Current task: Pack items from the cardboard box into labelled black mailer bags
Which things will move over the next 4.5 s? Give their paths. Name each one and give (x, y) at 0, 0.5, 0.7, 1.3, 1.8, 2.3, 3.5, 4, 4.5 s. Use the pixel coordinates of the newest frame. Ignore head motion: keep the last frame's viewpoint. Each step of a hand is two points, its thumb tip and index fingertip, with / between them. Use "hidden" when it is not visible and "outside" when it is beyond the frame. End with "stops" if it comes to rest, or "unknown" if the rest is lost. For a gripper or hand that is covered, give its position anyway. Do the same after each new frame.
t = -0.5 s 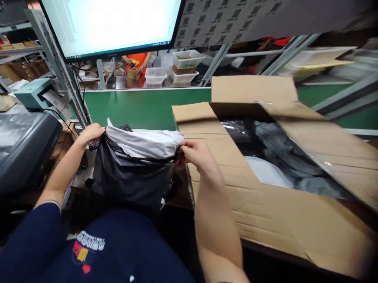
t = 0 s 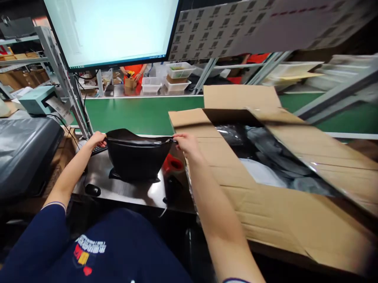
black mailer bag: (138, 156) (148, 133) (140, 159) (138, 175) (140, 175) (139, 176) (139, 175) (140, 170) (140, 172)
right hand: (175, 137)/(174, 134) (197, 135)/(198, 133) (177, 179)/(175, 179) (134, 214)/(127, 212) (122, 211)/(117, 208) (113, 204)/(111, 201) (104, 200)/(102, 200) (149, 206)/(146, 211) (110, 202)/(108, 200)

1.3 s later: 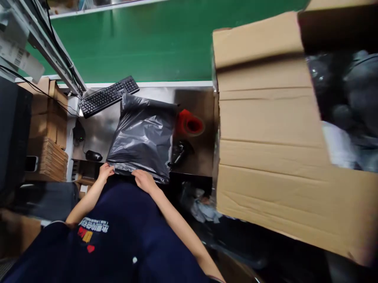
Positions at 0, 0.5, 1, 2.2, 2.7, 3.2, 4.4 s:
left hand: (116, 165)/(112, 165) (108, 170)/(105, 164) (112, 167)/(111, 167) (108, 167)/(108, 167) (118, 170)/(114, 168) (113, 167)/(109, 166) (116, 178)/(111, 175)
right hand: (138, 176)/(131, 174) (126, 173)/(121, 170) (117, 167)/(114, 164) (107, 166)/(105, 166) (154, 171)/(150, 173) (113, 167)/(111, 165) (116, 172)/(115, 174)

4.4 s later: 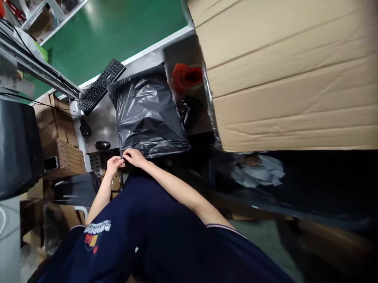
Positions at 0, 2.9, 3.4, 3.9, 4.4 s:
black mailer bag: (148, 114) (147, 129) (148, 127) (142, 115) (143, 112)
left hand: (125, 159)/(122, 159) (122, 155)/(130, 148) (123, 155)/(130, 147) (120, 138)/(120, 140) (117, 123)/(118, 131)

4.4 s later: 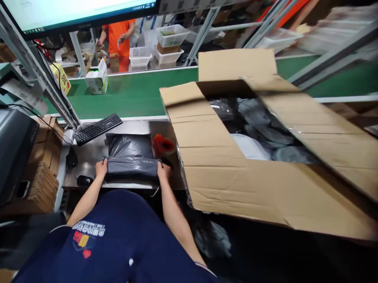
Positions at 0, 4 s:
black mailer bag: (131, 157) (108, 156)
white shipping label: (27, 97) (121, 146)
left hand: (107, 159)/(106, 167) (108, 146)/(109, 145)
right hand: (157, 161)/(156, 166) (114, 142)/(120, 147)

